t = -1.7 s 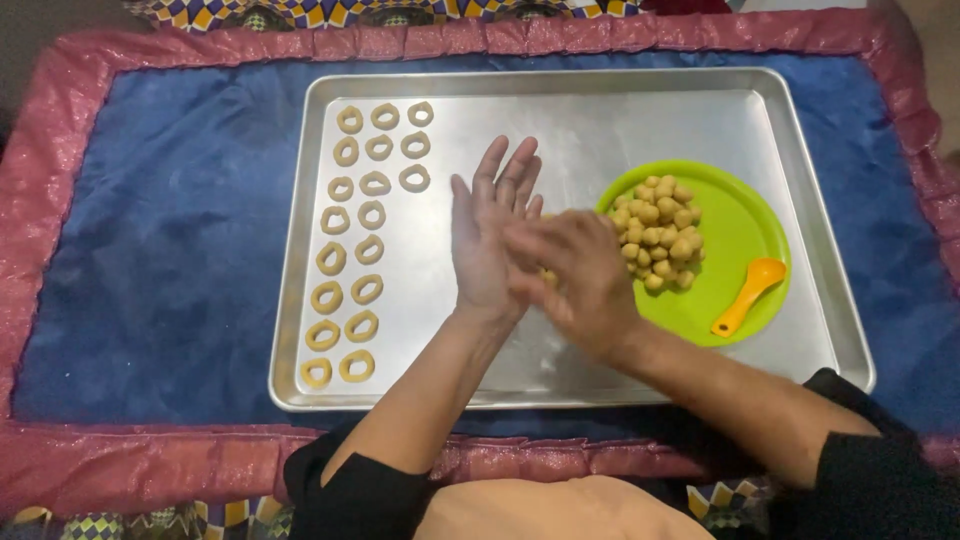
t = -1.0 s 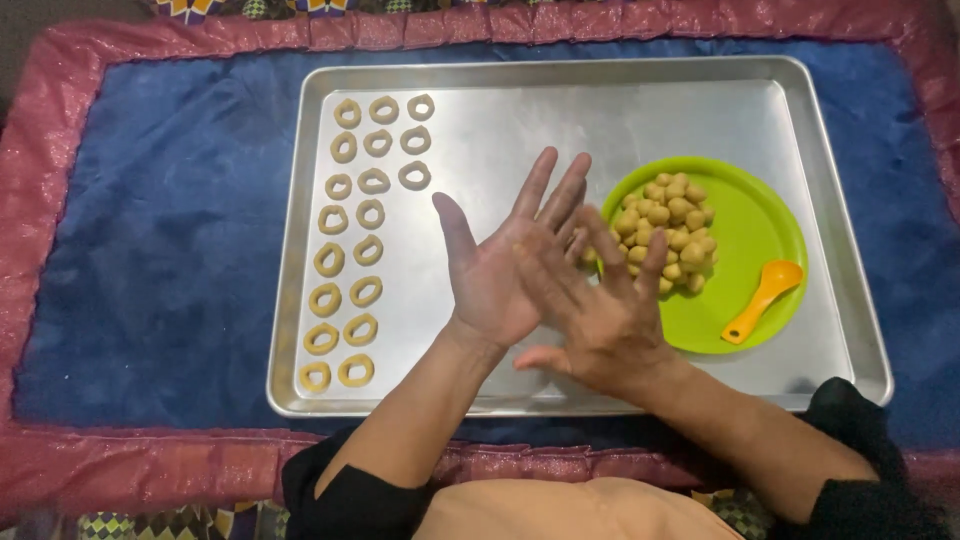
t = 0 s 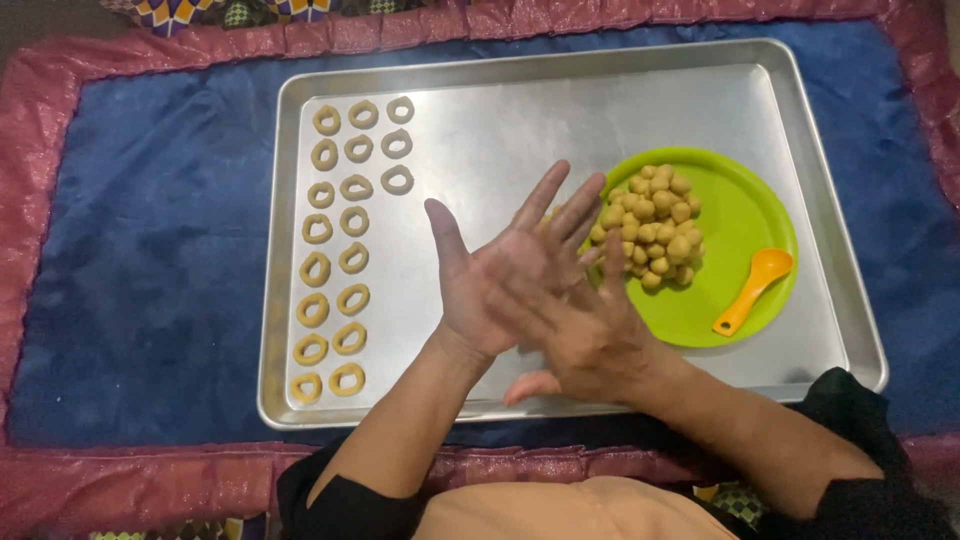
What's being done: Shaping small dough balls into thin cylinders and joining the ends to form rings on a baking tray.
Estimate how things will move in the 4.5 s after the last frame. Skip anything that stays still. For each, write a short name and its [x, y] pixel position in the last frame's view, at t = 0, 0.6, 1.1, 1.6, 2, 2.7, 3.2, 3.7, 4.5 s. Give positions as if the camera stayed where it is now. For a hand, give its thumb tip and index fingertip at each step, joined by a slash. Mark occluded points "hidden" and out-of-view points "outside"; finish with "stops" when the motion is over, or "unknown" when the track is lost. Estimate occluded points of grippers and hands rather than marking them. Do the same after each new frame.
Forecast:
right hand: [501, 397]/[480, 286] [505, 364]/[515, 238] [500, 347]/[528, 215] [487, 385]/[483, 274] [489, 388]/[478, 278] [491, 358]/[500, 238] [495, 410]/[466, 306] [513, 336]/[533, 207] [493, 403]/[472, 292]

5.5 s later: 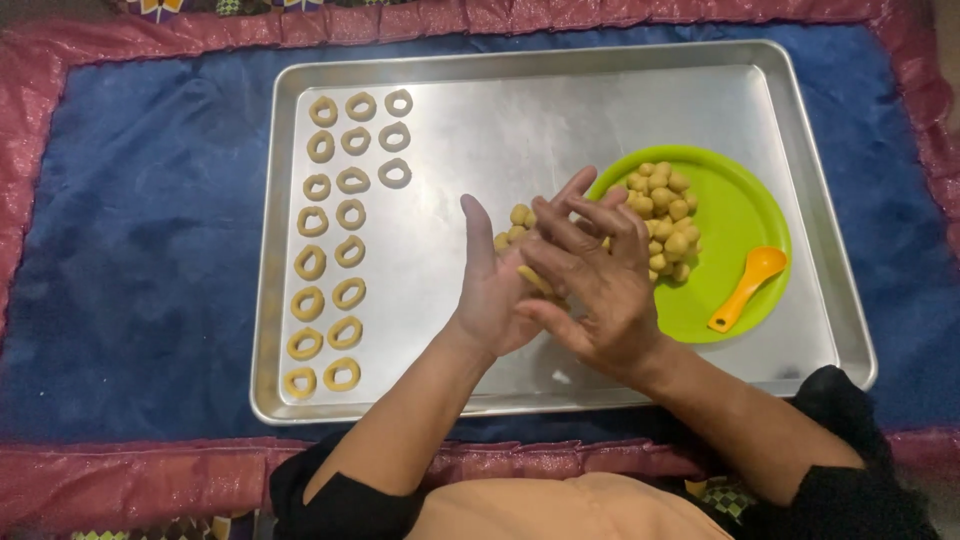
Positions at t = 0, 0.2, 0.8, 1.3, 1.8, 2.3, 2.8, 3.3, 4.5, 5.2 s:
small yellow dough piece: [534, 279] [554, 286] [542, 232] [573, 233] [569, 241] [482, 243] [373, 254] [376, 256] [382, 224] [382, 224]
small yellow dough piece: hidden hidden hidden hidden hidden hidden hidden hidden [506, 287] [485, 298]
left hand: [458, 196]/[590, 172] [517, 206]/[613, 197] [526, 204]/[531, 192] [561, 232]/[548, 214] [562, 241]/[558, 224] [480, 250]/[469, 221] [365, 263]/[359, 240] [360, 268]/[368, 258] [434, 224]/[504, 172] [399, 227]/[513, 174]
right hand: [512, 302]/[520, 247] [547, 265]/[549, 250] [550, 270]/[563, 226] [596, 219]/[590, 201] [576, 232]/[581, 214] [486, 236]/[489, 219] [381, 249]/[389, 240] [385, 236]/[385, 234] [506, 305]/[502, 271] [469, 413]/[465, 303]

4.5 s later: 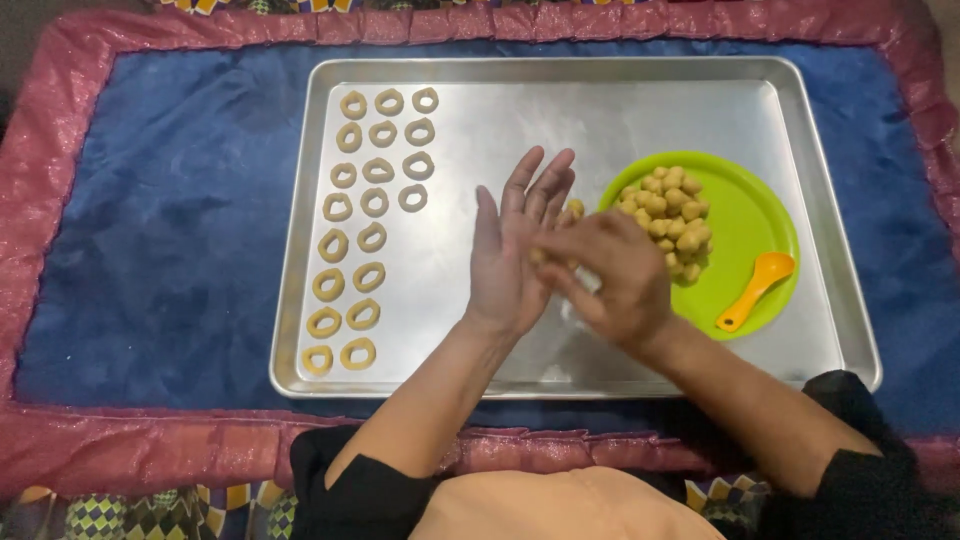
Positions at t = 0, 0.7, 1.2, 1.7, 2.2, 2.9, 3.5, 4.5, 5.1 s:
small yellow dough piece: [537, 255] [517, 264] [501, 271] [547, 250] [505, 269] hidden hidden [524, 271] [545, 275]
left hand: [474, 186]/[540, 142] [436, 192]/[549, 145] [436, 193]/[554, 148] [440, 192]/[572, 152] [443, 194]/[565, 152] [443, 188]/[566, 150] [442, 191]/[567, 154] [449, 190]/[574, 160] [455, 189]/[581, 164]
right hand: [536, 273]/[534, 239] [495, 377]/[497, 269] [499, 387]/[492, 280] [526, 320]/[561, 199] [499, 382]/[499, 272] [501, 379]/[496, 272] [507, 387]/[499, 276] [514, 367]/[514, 244] [541, 329]/[555, 201]

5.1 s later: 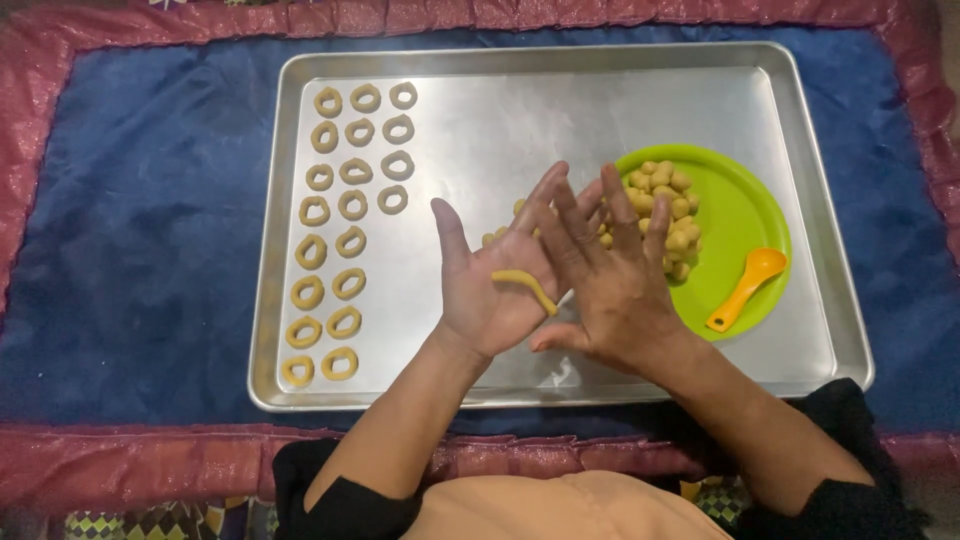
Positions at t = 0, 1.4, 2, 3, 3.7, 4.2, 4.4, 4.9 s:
small yellow dough piece: [528, 285] hidden [532, 293] [530, 222] [531, 238] [442, 240] [403, 240] [388, 260]
left hand: [432, 198]/[564, 168] [438, 193]/[561, 167] [447, 198]/[574, 172] [519, 195]/[544, 199] [515, 251]/[514, 241] [417, 248]/[419, 240] [377, 263]/[370, 240] [356, 277]/[352, 259]
right hand: [524, 342]/[537, 209] [480, 400]/[470, 289] [514, 343]/[528, 223] [532, 274]/[552, 240] [541, 243]/[545, 213] [434, 252]/[434, 237] [397, 246]/[398, 233] [382, 265]/[390, 255]

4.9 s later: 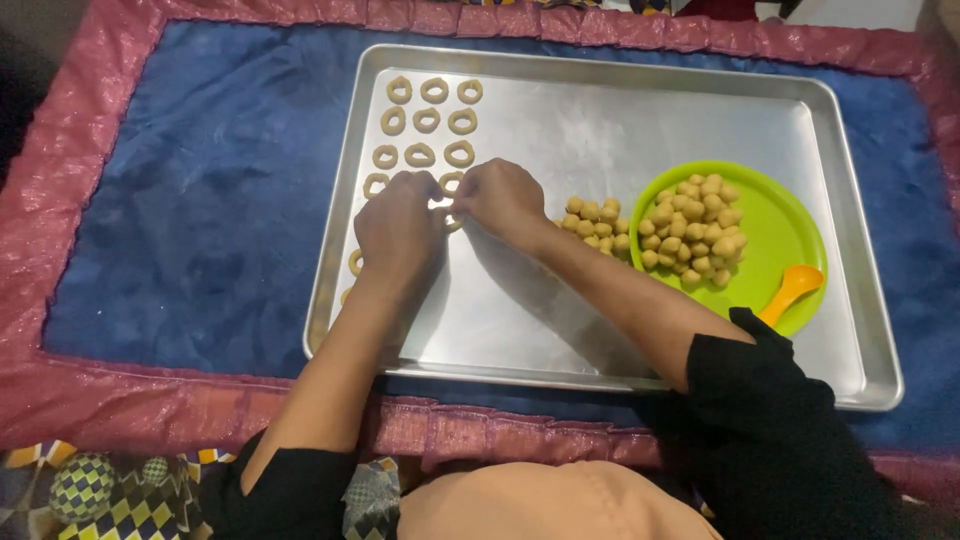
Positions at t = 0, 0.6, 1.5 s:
left hand: [435, 214]/[434, 196] [442, 180]/[457, 160] [591, 114]/[605, 96]
right hand: [455, 211]/[463, 204] [552, 172]/[544, 165] [595, 184]/[607, 159]

